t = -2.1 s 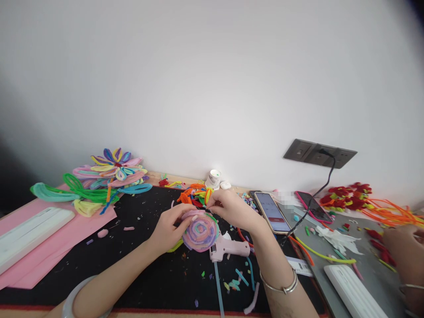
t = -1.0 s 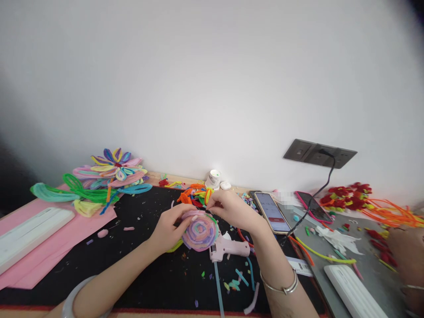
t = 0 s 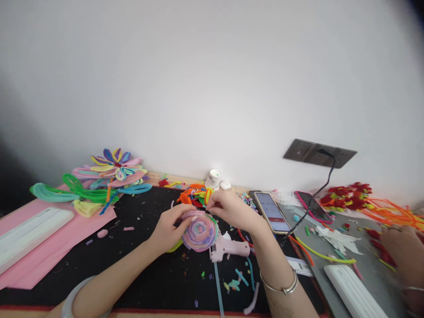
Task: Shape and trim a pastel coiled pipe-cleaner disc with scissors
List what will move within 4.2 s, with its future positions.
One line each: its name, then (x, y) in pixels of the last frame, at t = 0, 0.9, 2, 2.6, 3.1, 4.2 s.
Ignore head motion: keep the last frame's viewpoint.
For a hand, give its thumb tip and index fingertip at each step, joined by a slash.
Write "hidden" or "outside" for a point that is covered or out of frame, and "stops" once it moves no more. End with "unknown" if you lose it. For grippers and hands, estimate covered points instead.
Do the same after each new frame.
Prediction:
pastel coiled pipe-cleaner disc: (199, 231) (199, 229) (199, 228) (199, 220) (198, 220) (192, 212)
pink hot glue gun: (227, 247) (227, 247) (227, 247) (227, 247) (227, 247) (246, 216)
left hand: (193, 216)/(196, 212) (192, 215)/(195, 211) (193, 216)/(196, 211) (193, 210)/(191, 200) (195, 211)/(195, 207) (189, 209)/(190, 207)
right hand: (214, 209)/(211, 214) (213, 209)/(211, 213) (212, 208)/(211, 213) (208, 212)/(210, 213) (206, 215)/(206, 204) (238, 222)/(233, 222)

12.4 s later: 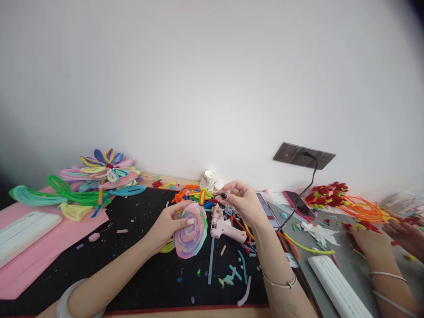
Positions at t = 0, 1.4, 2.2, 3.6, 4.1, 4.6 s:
pastel coiled pipe-cleaner disc: (191, 231) (192, 212) (194, 215) stops
left hand: (194, 220)/(195, 205) (190, 213)/(183, 209) (191, 212)/(184, 210) (191, 212)/(183, 202) stops
right hand: (222, 195)/(224, 192) (222, 196)/(224, 195) (222, 192)/(222, 196) (217, 200)/(214, 200) (218, 201)/(210, 204) (216, 201)/(214, 206)

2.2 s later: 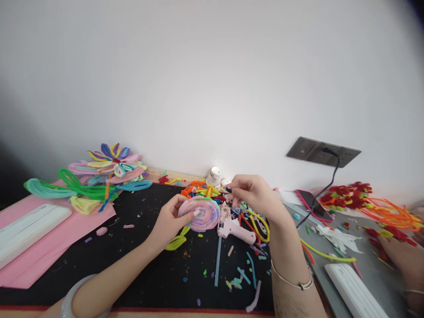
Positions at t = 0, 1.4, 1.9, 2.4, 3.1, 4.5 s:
left hand: (198, 211)/(190, 208) (197, 211)/(189, 199) (197, 211)/(190, 199) (198, 212)/(190, 201) stops
right hand: (231, 191)/(231, 195) (225, 198)/(221, 198) (226, 200)/(218, 202) (224, 199)/(222, 206) (225, 199)/(222, 206) (223, 201)/(225, 208)

